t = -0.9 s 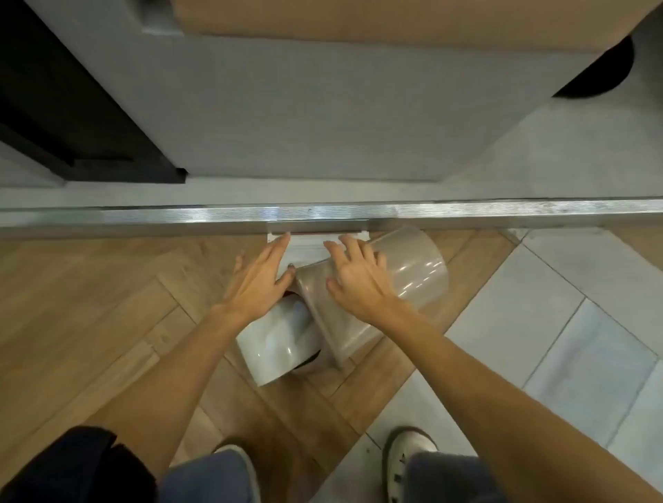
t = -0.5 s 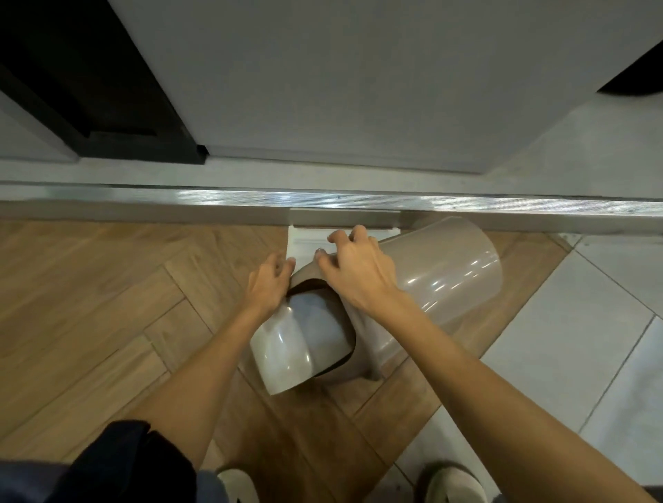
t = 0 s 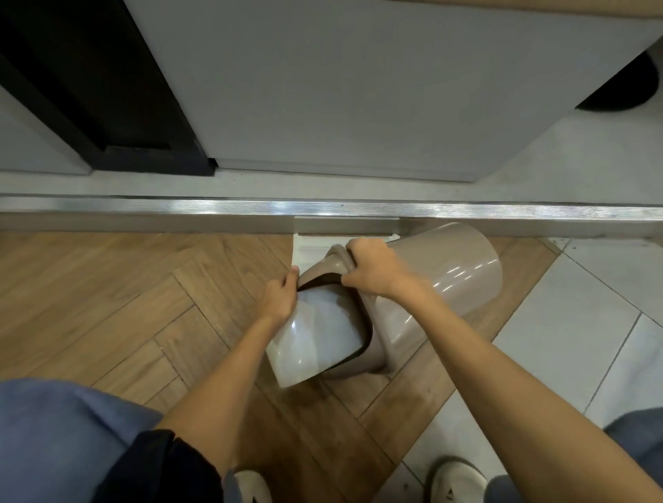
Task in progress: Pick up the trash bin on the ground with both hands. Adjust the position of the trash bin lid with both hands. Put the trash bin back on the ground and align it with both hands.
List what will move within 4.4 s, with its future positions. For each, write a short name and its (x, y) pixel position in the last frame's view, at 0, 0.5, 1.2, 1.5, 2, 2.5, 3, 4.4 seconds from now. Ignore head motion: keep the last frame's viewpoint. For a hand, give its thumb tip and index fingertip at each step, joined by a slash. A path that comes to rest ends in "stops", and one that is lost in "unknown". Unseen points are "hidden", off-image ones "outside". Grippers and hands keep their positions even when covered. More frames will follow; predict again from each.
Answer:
beige trash bin with white swing lid: (383, 303) (405, 268) (394, 284) (388, 288) (384, 300) (359, 260) (358, 220) (366, 217)
left hand: (295, 263)/(308, 291) (343, 194)/(357, 213) (431, 214)/(416, 193) (414, 206)/(399, 181) (313, 237)/(307, 247) (311, 189)/(325, 206) (319, 131)/(331, 157) (324, 125)/(340, 154)
right hand: (346, 276)/(355, 271) (454, 224)/(448, 214) (480, 318)/(467, 286) (485, 316)/(466, 283) (463, 229)/(428, 243) (446, 214)/(421, 224) (437, 165)/(413, 197) (443, 160)/(422, 185)

